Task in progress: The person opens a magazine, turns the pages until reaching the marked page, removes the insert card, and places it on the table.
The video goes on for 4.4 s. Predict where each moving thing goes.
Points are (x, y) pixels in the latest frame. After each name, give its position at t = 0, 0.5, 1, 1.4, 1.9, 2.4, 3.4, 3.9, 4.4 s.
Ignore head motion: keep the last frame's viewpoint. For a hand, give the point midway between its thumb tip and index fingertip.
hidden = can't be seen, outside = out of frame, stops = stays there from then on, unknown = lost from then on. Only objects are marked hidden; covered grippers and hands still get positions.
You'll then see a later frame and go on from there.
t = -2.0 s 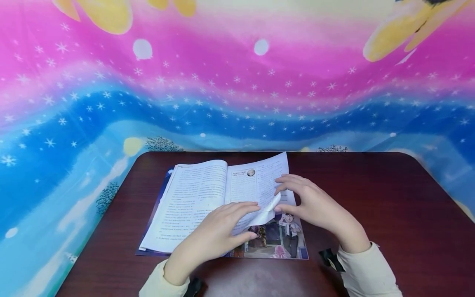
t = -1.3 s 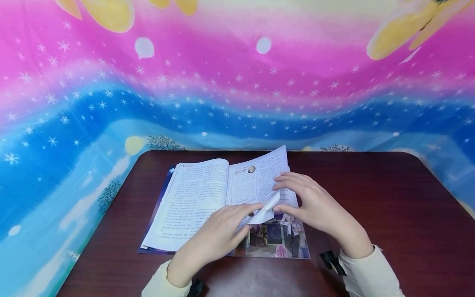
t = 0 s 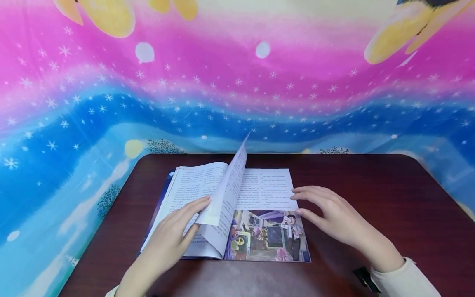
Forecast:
left hand: (207, 213) (178, 217) (163, 227) (161, 233) (159, 234) (159, 240) (162, 235) (189, 221) (219, 217)
right hand: (298, 207) (305, 222) (308, 235) (307, 239) (302, 239) (301, 241) (296, 226) (291, 218) (287, 211)

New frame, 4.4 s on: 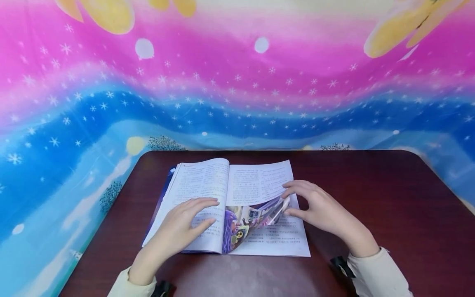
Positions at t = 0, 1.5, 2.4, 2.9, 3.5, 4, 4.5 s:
left hand: (219, 213) (256, 211) (208, 206) (180, 211) (163, 225) (163, 233) (163, 235)
right hand: (287, 207) (269, 198) (284, 198) (295, 212) (303, 224) (306, 233) (306, 238)

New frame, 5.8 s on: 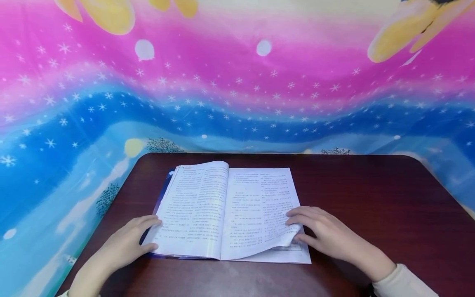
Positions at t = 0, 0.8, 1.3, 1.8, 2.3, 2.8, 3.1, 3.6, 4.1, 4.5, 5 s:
left hand: (162, 236) (207, 219) (245, 220) (253, 216) (216, 206) (180, 214) (168, 217) (165, 225) (169, 235) stops
right hand: (295, 234) (281, 218) (272, 212) (261, 208) (275, 206) (294, 219) (300, 231) (303, 242) (302, 241) (296, 231) (280, 199)

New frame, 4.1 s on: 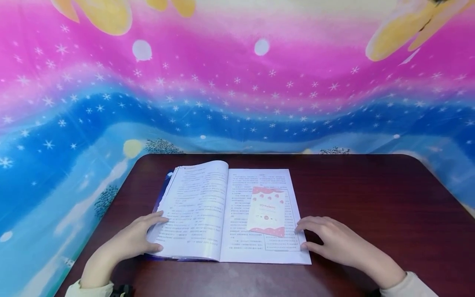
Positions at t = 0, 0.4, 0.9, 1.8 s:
pink and white insert card: (266, 211) (266, 211) (266, 211) (288, 199)
right hand: (302, 242) (296, 231) (280, 199) (298, 182)

